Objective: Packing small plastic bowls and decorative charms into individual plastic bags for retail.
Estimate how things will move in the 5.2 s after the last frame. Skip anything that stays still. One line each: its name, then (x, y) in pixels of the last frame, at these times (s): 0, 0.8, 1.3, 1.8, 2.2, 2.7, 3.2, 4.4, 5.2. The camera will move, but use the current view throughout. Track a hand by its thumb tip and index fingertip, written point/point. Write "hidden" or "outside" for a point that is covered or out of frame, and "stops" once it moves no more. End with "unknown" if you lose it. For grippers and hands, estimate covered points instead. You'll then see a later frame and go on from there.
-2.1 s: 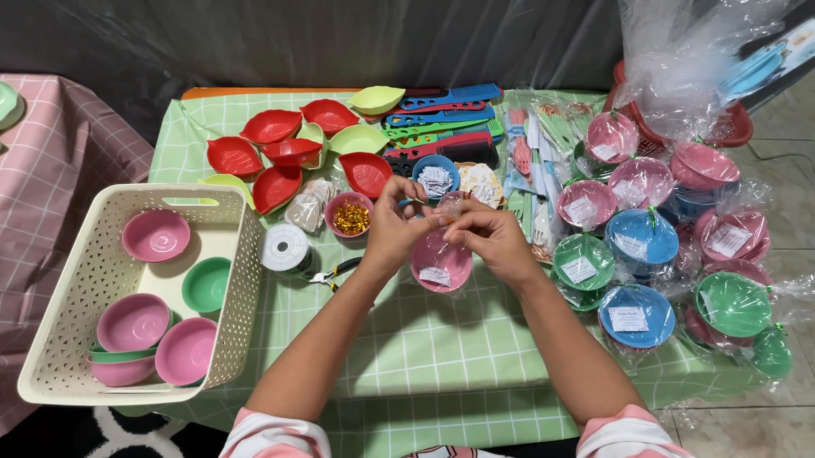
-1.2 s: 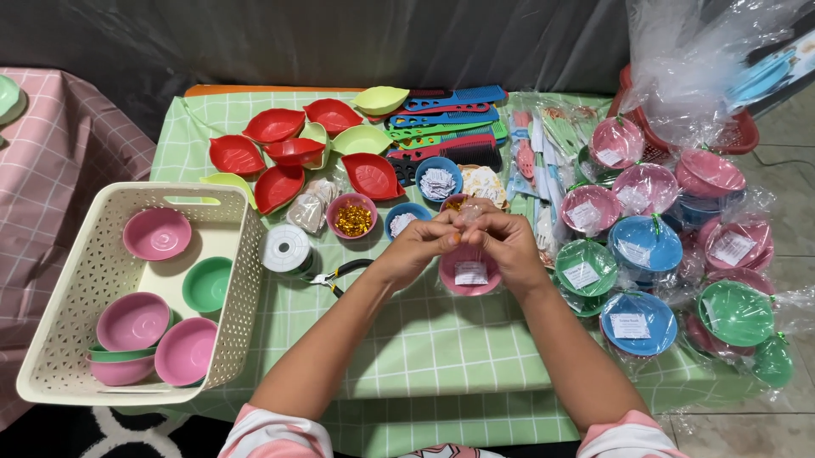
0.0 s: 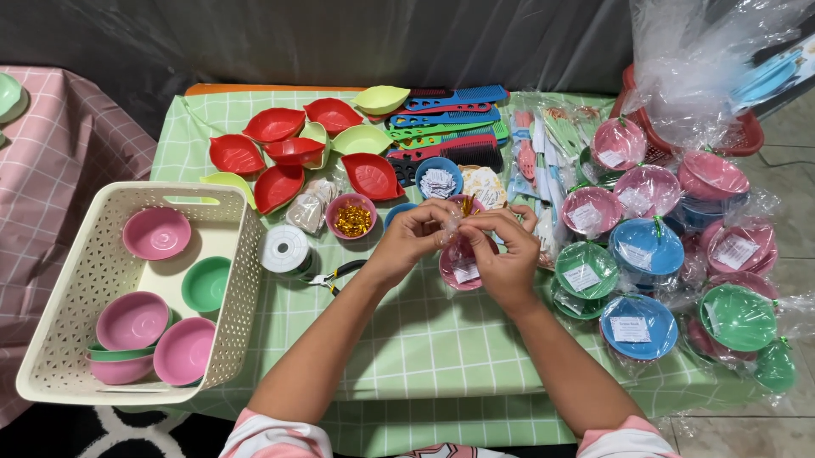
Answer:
pink bowl wrapped in a clear bag: (465, 265) (462, 261) (454, 262) (451, 263) (456, 258) (450, 257) (448, 241) (449, 246) (451, 257)
left hand: (458, 236)/(456, 231) (456, 240)/(456, 231) (456, 245)/(456, 236) (455, 245)/(444, 216) (447, 233)/(435, 213) (437, 231)/(433, 209) (440, 217)/(439, 207) (451, 219)/(451, 216) (446, 228)/(444, 231)
right hand: (459, 224)/(461, 227) (467, 243)/(468, 233) (449, 253)/(445, 216) (448, 244)/(453, 235) (453, 233)/(456, 227) (448, 228)/(455, 223) (457, 217)/(462, 211) (455, 220)/(467, 203) (451, 227)/(460, 227)

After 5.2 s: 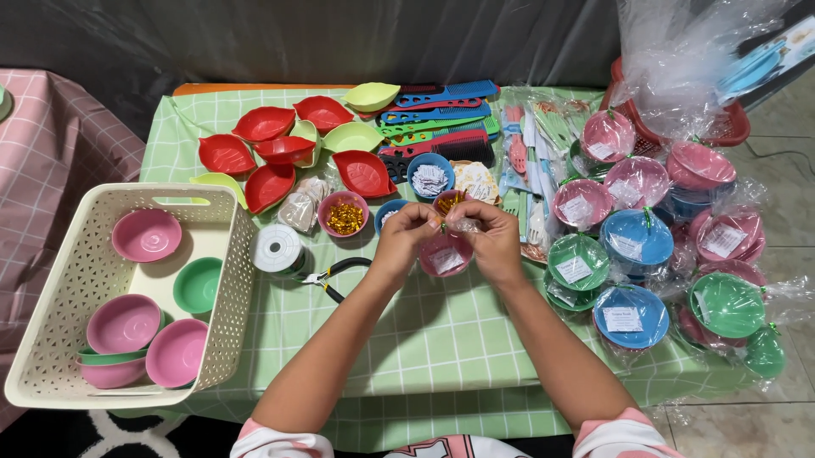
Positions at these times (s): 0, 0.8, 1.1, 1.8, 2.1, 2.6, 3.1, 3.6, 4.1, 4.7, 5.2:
pink bowl wrapped in a clear bag: (444, 253) (453, 250) (453, 251) (649, 289) (730, 272) (698, 258) stops
clear plastic bag: hidden hidden hidden hidden hidden hidden hidden hidden (760, 61) (432, 188) (399, 174)
left hand: (438, 223)/(436, 227) (450, 223)/(448, 216) (446, 223)/(445, 220) (466, 269)/(462, 215) (416, 269)/(417, 250) (405, 266)/(405, 252) (403, 263)/(404, 250) (402, 260)/(405, 248) (400, 257)/(403, 248) (440, 213)/(429, 195) (393, 191)/(384, 178)
right hand: (442, 222)/(452, 221) (454, 213)/(457, 212) (455, 208)/(453, 196) (683, 266)/(698, 260) (773, 271)/(775, 257) (721, 257)/(721, 227) (772, 99)/(754, 98) (703, 125)/(672, 107) (812, 24)/(806, 2) (456, 159)/(446, 145) (419, 146)/(418, 109)

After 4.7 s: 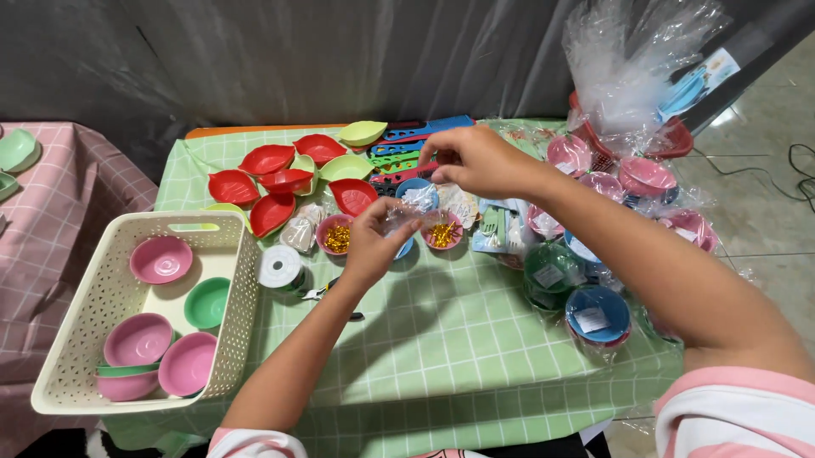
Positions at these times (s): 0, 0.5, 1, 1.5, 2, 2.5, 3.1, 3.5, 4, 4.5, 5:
clear plastic bag: (414, 204) (385, 195) (425, 265) (412, 276) (416, 284) (436, 305) (408, 288) (435, 294) (440, 296) (438, 294) (448, 299)
pink plastic bowl: (160, 258) (160, 258) (160, 258) (160, 258) (160, 258) (160, 258) (160, 258) (173, 256) (171, 264) (177, 282) (327, 224)
left hand: (423, 225)/(412, 211) (381, 210)/(373, 199) (401, 236)/(399, 219) (400, 227)/(397, 226) (406, 243)/(397, 232) (419, 256)/(405, 263) (396, 250)/(385, 212) (184, 264)/(169, 265) (153, 283)/(157, 287) (186, 304)/(189, 302) (324, 252)/(337, 245)
right hand: (432, 178)/(423, 167) (401, 169)/(399, 138) (427, 238)/(425, 202) (415, 261)/(411, 220) (431, 245)/(424, 222) (434, 246)/(437, 250) (443, 241)/(439, 240) (440, 246)/(439, 250) (439, 241)/(434, 243) (430, 250)/(425, 253) (432, 242)/(429, 250)

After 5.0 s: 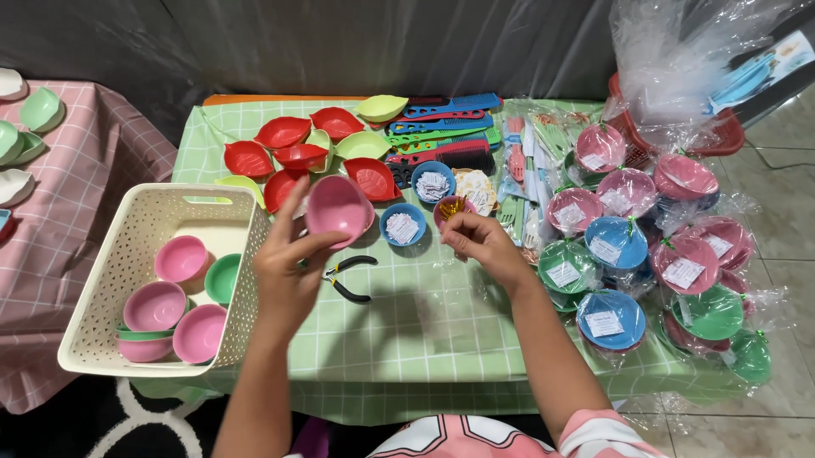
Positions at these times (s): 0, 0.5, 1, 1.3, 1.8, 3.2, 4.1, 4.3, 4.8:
clear plastic bag: (456, 293) (454, 261) (455, 256) (455, 253) (469, 251) (466, 264) (481, 237) stops
pink plastic bowl: (337, 210) (423, 182) (422, 190) (429, 195) (445, 189) (439, 208) (482, 174) stops
white paper label: hidden hidden hidden hidden (404, 226) (407, 189) hidden hidden hidden
left hand: (332, 239)/(346, 235) (426, 207)/(424, 200) (426, 212)/(427, 207) (426, 208)/(425, 204) (407, 208)/(397, 198) (397, 193)/(393, 183) (417, 194)/(428, 191) (426, 184)/(437, 180) (422, 183)/(412, 191)
right hand: (444, 234)/(440, 241) (431, 217)/(429, 217) (445, 202)/(442, 199) (452, 197)/(462, 161) (471, 190)/(466, 168) (461, 202)/(453, 183) (507, 182)/(508, 158) (507, 181)/(509, 157) (501, 183)/(500, 161)

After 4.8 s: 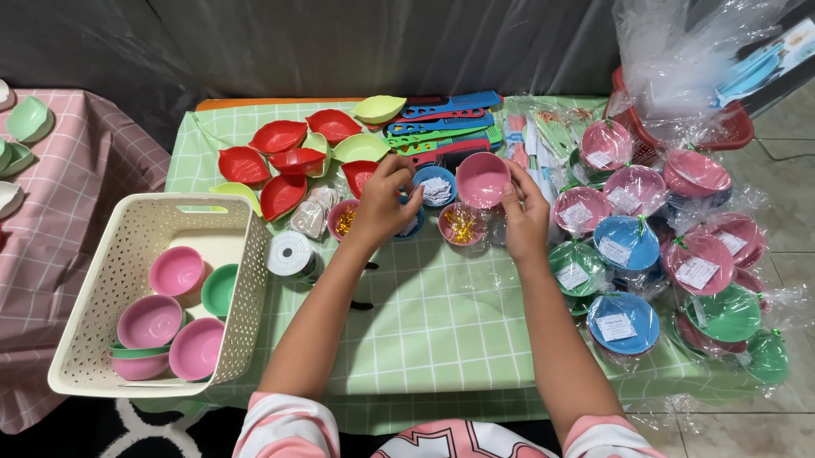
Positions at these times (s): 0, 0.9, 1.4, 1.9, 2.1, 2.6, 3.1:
clear plastic bag: (484, 244) (447, 274) (449, 263) (444, 264) (443, 264) (441, 263) (431, 272)
pink plastic bowl: (483, 179) (432, 217) (447, 196) (449, 224) (450, 227) (445, 234) (434, 254)
white paper label: hidden (435, 219) (442, 198) (447, 226) (449, 231) (446, 238) (429, 255)
left hand: (424, 187)/(414, 195) (423, 213)/(434, 210) (437, 216)/(431, 173) (435, 202)/(437, 192) (440, 203)/(439, 191) (437, 207)/(430, 206) (435, 207)/(430, 206)
right hand: (507, 186)/(505, 163) (447, 213)/(436, 193) (469, 198)/(466, 170) (468, 201)/(450, 196) (465, 204)/(452, 200) (469, 202)/(467, 217) (480, 256)/(447, 222)

